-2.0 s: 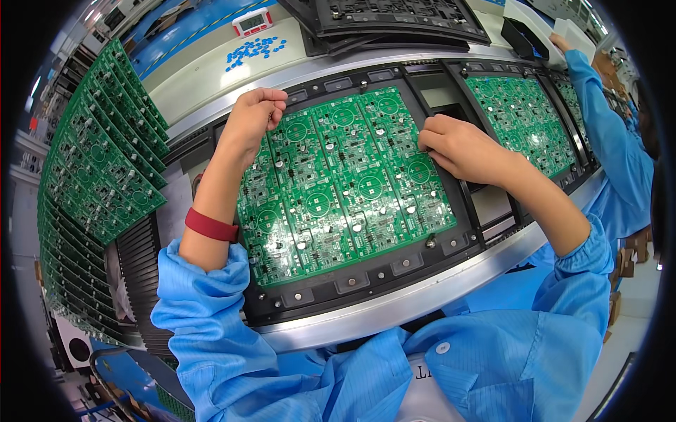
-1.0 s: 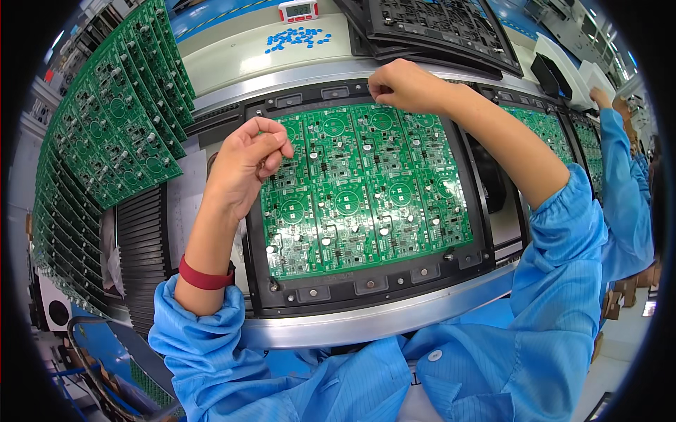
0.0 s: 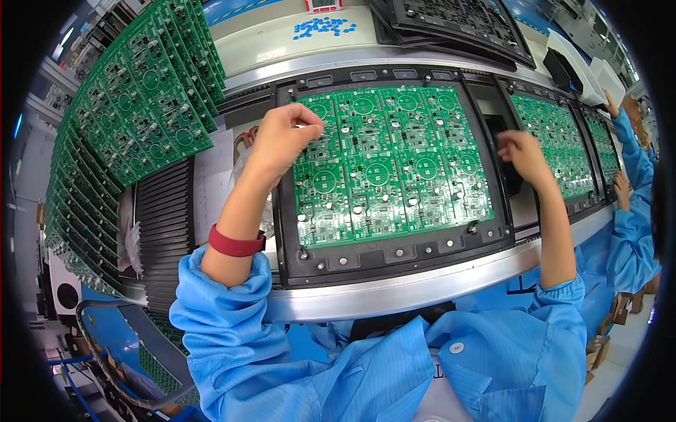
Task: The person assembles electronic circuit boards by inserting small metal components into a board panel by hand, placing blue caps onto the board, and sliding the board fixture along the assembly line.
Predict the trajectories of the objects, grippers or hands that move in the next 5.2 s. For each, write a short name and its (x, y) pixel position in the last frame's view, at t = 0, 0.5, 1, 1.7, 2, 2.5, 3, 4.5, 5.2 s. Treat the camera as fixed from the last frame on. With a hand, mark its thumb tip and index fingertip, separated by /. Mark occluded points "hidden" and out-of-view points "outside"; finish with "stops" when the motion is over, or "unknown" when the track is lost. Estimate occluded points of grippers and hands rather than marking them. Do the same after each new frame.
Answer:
small metal component: hidden hidden hidden hidden (312, 126) (313, 139) (318, 139) (313, 135) hidden
left hand: (316, 130)/(317, 130) (315, 141)/(316, 141) (317, 143)/(319, 144) (293, 129)/(307, 126) (295, 129)/(308, 127) (305, 138)/(318, 135) (307, 137)/(318, 133) (307, 140)/(312, 134) (315, 155)/(315, 155)
right hand: (506, 144)/(498, 140) (488, 157)/(485, 162) (491, 160)/(490, 162) (490, 157)/(490, 156) (502, 137)/(500, 137) (470, 155)/(471, 157) (475, 136)/(473, 137) (498, 122)/(495, 119) (475, 154)/(478, 161)

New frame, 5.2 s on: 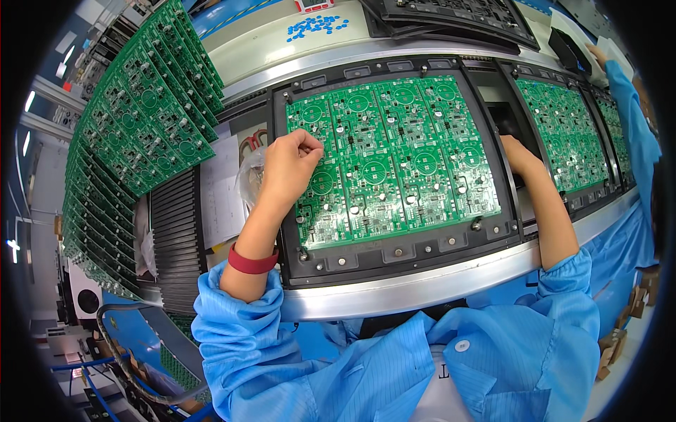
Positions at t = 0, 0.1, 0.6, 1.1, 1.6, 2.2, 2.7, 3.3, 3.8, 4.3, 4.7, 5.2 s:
small metal component: hidden hidden hidden hidden (481, 116) (466, 125) (469, 129) (466, 135) (472, 121) (482, 113) hidden hidden
left hand: (316, 155)/(316, 155) (314, 156)/(314, 155) (319, 154)/(320, 152) (306, 140)/(318, 133) (343, 137)/(345, 135) (361, 131)/(366, 127) (357, 130)/(362, 127) (358, 134)/(360, 134) (368, 134)/(366, 132) (315, 91)/(327, 81) (331, 105)/(339, 97) (316, 109)/(337, 100)
right hand: (484, 144)/(488, 151) (484, 146)/(489, 152) (489, 151)/(491, 153) (497, 137)/(498, 134) (486, 116)/(485, 118) (476, 129)/(474, 129) (477, 139)/(476, 137) (476, 145)/(474, 142) (479, 128)/(477, 125) (490, 119)/(485, 114) (465, 115)/(460, 112) (461, 103)/(456, 100)

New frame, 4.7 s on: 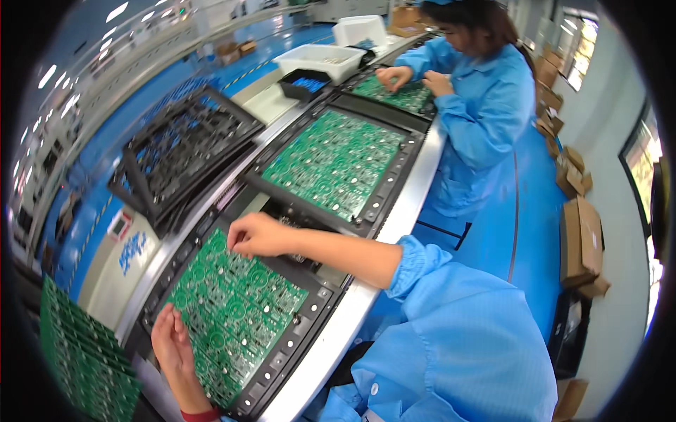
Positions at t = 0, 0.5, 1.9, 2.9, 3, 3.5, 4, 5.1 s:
small metal component: hidden hidden hidden hidden hidden hidden (254, 218) (228, 288)
left hand: (168, 315)/(170, 304) (163, 324)/(168, 309) (192, 324)/(191, 319) (199, 319)/(200, 318) (201, 319)/(202, 318) (205, 321)/(207, 320) (207, 320)/(208, 321) (179, 321)/(184, 315)
right hand: (240, 250)/(236, 251) (234, 241)/(231, 242) (228, 274)/(226, 276) (294, 222)/(300, 220) (297, 225)/(303, 224) (296, 230)/(296, 228) (260, 219)/(257, 219) (233, 280)/(228, 282)

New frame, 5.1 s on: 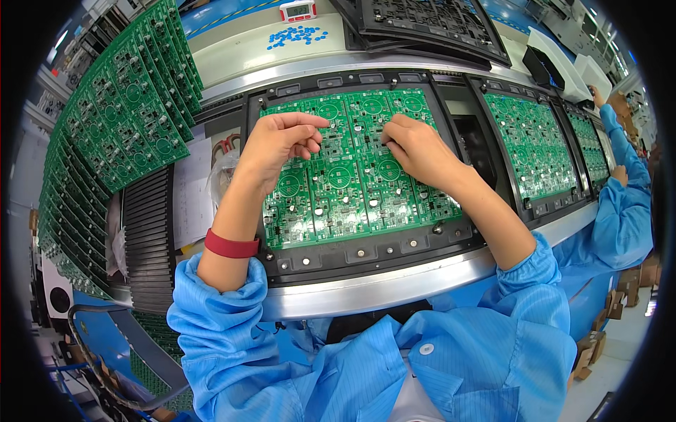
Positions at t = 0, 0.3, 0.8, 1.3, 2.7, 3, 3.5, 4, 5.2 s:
left hand: (314, 126)/(325, 126) (313, 141)/(327, 137) (311, 139)/(323, 136) (273, 157)/(276, 152) (278, 172)/(280, 168) (278, 171)/(283, 166) (271, 142)/(279, 138) (267, 143)/(278, 144) (288, 165)/(289, 164)
right hand: (397, 142)/(390, 139) (417, 142)/(406, 129) (456, 118)/(446, 102) (456, 171)/(454, 172) (443, 165)/(442, 163) (445, 153)/(443, 152) (444, 146)/(442, 142) (443, 148)/(441, 145) (452, 146)/(452, 145)

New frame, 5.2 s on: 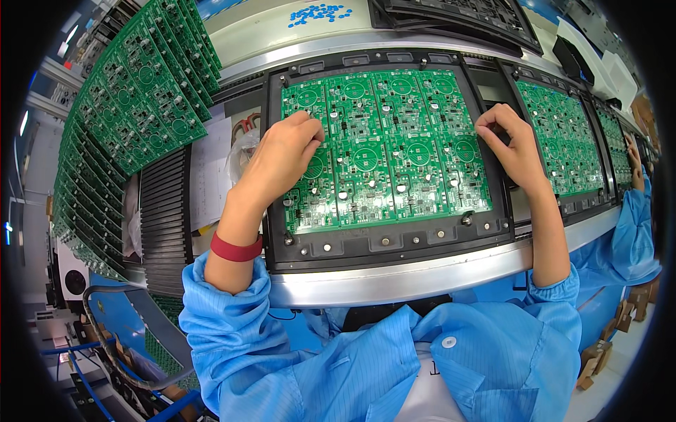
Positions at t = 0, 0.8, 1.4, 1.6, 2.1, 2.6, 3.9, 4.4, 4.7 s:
bunch of small metal components: hidden hidden hidden hidden hidden hidden (316, 110) (331, 118) (335, 126)
left hand: (313, 145)/(314, 145) (310, 142)/(313, 140) (279, 123)/(282, 122) (258, 121)/(262, 124) (245, 164)/(251, 164) (264, 162)/(266, 162) (327, 91)/(339, 89) (352, 120)/(356, 122) (356, 133)/(356, 136)
right hand: (485, 133)/(486, 132) (470, 123)/(470, 121) (465, 131)/(468, 130) (466, 131)/(468, 130) (493, 110)/(485, 104) (480, 149)/(478, 146) (497, 90)/(491, 88) (444, 104)/(441, 103) (444, 104)/(441, 106)

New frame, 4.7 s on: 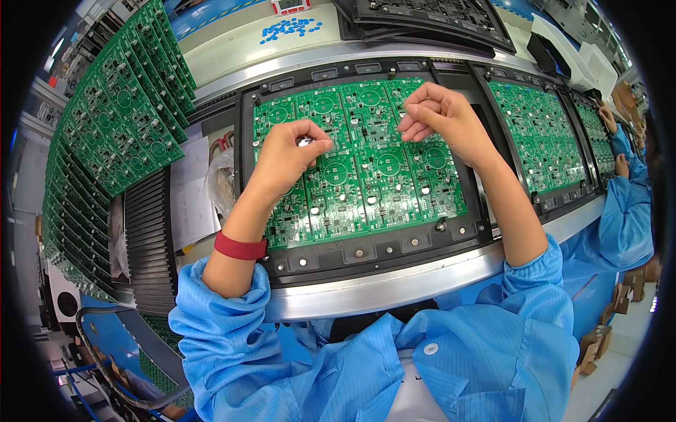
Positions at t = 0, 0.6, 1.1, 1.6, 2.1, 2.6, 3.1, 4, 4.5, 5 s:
bunch of small metal components: (304, 141) (316, 147) (323, 140) (333, 132) (349, 140) hidden hidden hidden (313, 130) hidden
small metal component: hidden hidden hidden hidden (357, 142) (358, 110) (383, 138) hidden hidden hidden
left hand: (325, 147)/(325, 150) (327, 150)/(329, 149) (309, 127)/(321, 124) (329, 132)/(342, 121) (356, 146)/(360, 133) (335, 137)/(340, 131) (335, 142)/(337, 141) (333, 151)/(332, 152) (330, 137)/(336, 132) (294, 117)/(306, 113)
right hand: (411, 112)/(409, 114) (408, 127)/(408, 127) (404, 138)/(403, 136) (405, 122)/(401, 119) (369, 149)/(359, 144) (362, 115)/(357, 114) (395, 138)/(394, 136) (408, 110)/(407, 111) (418, 102)/(416, 107) (469, 156)/(466, 154)

